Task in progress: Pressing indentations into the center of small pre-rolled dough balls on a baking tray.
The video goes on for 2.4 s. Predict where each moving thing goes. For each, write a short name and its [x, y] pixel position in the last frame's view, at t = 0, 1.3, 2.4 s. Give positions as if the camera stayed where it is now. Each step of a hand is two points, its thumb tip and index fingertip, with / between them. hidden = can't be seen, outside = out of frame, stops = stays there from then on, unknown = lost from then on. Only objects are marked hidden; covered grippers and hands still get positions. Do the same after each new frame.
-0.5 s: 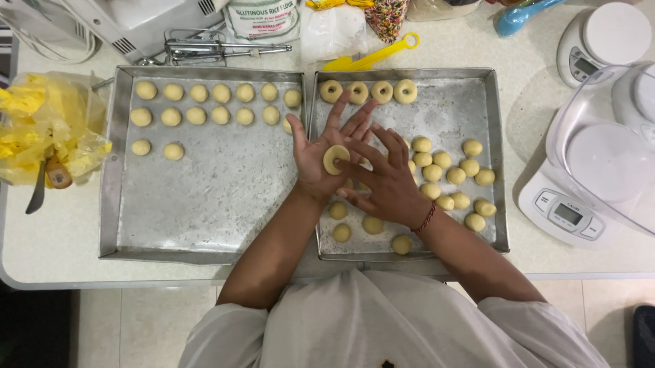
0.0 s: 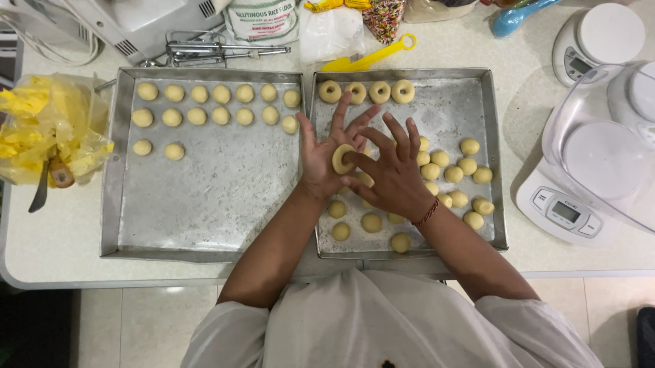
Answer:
left hand: [293, 120]/[349, 93] [292, 114]/[354, 94] [301, 111]/[363, 99]
right hand: [340, 180]/[348, 157] [341, 181]/[343, 160] [352, 160]/[346, 152]

